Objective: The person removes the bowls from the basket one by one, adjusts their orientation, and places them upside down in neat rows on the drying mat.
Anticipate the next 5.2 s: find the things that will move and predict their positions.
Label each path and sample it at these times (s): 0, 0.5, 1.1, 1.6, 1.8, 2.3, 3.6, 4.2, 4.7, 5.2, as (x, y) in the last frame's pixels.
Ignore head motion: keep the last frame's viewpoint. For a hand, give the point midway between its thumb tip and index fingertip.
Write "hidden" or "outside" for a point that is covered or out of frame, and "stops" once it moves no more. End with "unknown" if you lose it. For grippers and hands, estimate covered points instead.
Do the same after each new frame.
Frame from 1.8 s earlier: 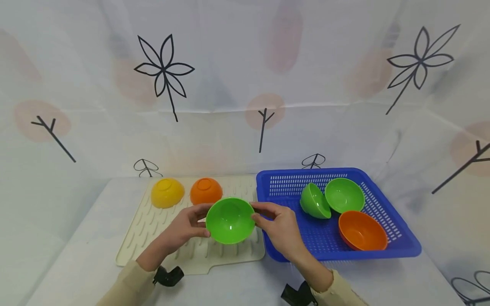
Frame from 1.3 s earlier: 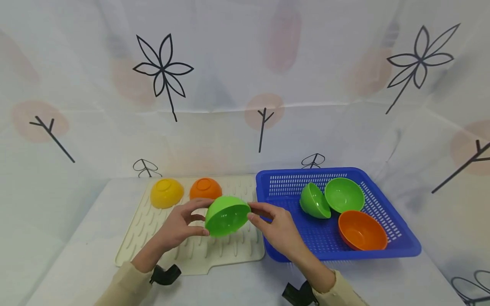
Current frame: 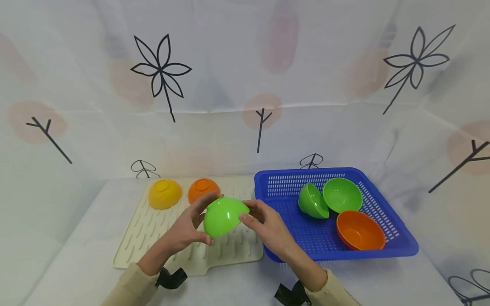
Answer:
green plastic bowl: (225, 216) (224, 216) (223, 214) (217, 208) (218, 208) (227, 204) (236, 193) stops
left hand: (223, 214) (223, 215) (224, 215) (220, 209) (221, 208) (229, 202) (241, 191) stops
right hand: (247, 209) (246, 209) (242, 211) (236, 211) (237, 210) (244, 208) (248, 206) (247, 208) (235, 217) (266, 189)

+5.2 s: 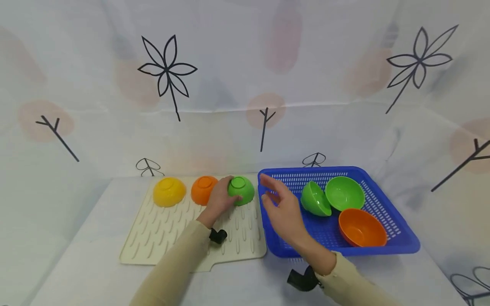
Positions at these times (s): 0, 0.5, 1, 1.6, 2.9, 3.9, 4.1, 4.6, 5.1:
green plastic bowl: (315, 200) (315, 200) (315, 200) (315, 200) (312, 192) (282, 213) (276, 214) (270, 213) (263, 207)
left hand: (244, 188) (244, 188) (243, 187) (243, 187) (244, 183) (266, 205) (267, 208) (266, 209) (256, 205)
right hand: (269, 186) (314, 163) (318, 185) (317, 188) (328, 182) (300, 199) (293, 201) (289, 202) (289, 200)

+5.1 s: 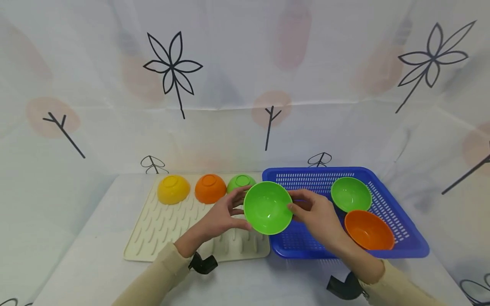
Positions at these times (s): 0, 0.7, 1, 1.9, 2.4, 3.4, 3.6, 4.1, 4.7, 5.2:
green plastic bowl: (268, 207) (265, 203) (263, 200) (265, 203) (264, 205) (242, 213) (234, 217) (206, 217) (184, 218) (176, 219)
left hand: (261, 205) (257, 206) (255, 204) (261, 205) (261, 204) (241, 214) (233, 218) (207, 218) (188, 214) (179, 215)
right hand: (294, 201) (293, 200) (292, 196) (289, 198) (289, 199) (264, 212) (251, 218) (222, 219) (203, 221) (195, 225)

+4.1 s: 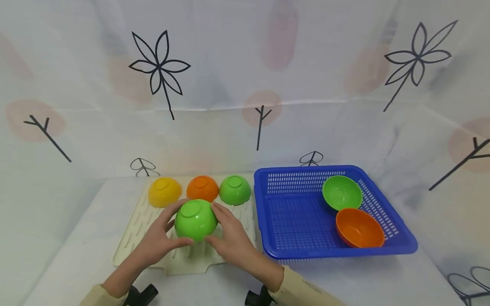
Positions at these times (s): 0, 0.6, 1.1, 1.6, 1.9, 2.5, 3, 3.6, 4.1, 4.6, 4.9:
green plastic bowl: (196, 219) (174, 221) (166, 221) (161, 225) stops
green plastic bowl: (342, 193) (342, 193) (342, 193) (342, 193) (342, 193) (342, 193) (342, 193) (342, 193) (339, 192) (336, 193) (335, 186)
left hand: (198, 220) (178, 216) (169, 218) (163, 222) stops
right hand: (213, 221) (194, 223) (185, 227) (180, 233) (184, 229) (218, 205) (316, 164) (356, 173) (350, 177) (354, 181) (355, 175)

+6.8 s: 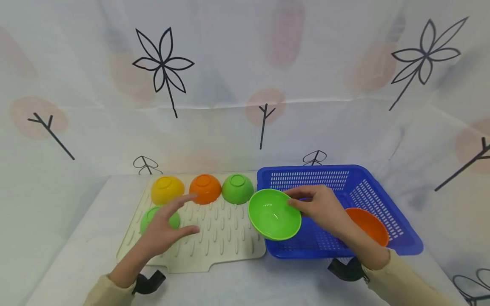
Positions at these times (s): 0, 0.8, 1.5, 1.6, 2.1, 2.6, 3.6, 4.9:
green plastic bowl: (275, 214) (243, 225) (237, 220) (238, 219) (238, 220) (228, 211) (233, 216) (220, 214)
left hand: (205, 214) (237, 223) (229, 218) (229, 219) (232, 225) (222, 219) (229, 222) (224, 214)
right hand: (294, 200) (264, 211) (262, 210) (263, 212) (264, 215) (262, 212) (256, 212) (237, 215)

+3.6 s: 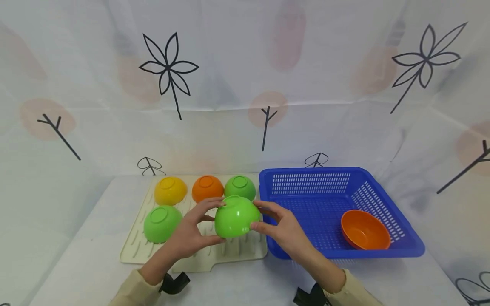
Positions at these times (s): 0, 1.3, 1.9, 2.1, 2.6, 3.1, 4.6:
green plastic bowl: (237, 217) (223, 215) (215, 221) (212, 222) (208, 223) stops
left hand: (232, 223) (227, 215) (221, 221) (219, 221) (212, 222) stops
right hand: (259, 213) (240, 216) (230, 221) (228, 222) (224, 223) (225, 224) (254, 198)

